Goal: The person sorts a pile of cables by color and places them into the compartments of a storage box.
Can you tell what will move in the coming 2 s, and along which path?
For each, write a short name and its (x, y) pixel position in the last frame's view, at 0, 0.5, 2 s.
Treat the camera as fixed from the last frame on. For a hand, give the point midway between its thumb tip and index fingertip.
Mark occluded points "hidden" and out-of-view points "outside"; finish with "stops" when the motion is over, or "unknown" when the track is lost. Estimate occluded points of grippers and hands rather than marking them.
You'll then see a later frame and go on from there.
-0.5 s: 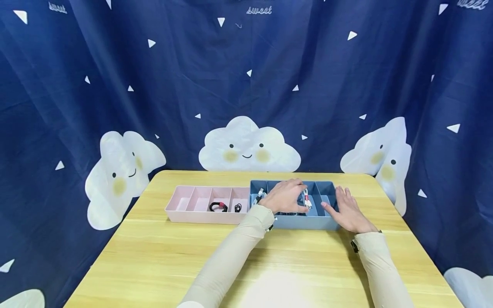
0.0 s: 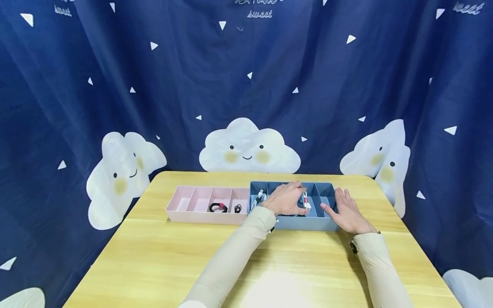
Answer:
white coiled cable with red tie: (306, 201) (307, 203) (309, 211)

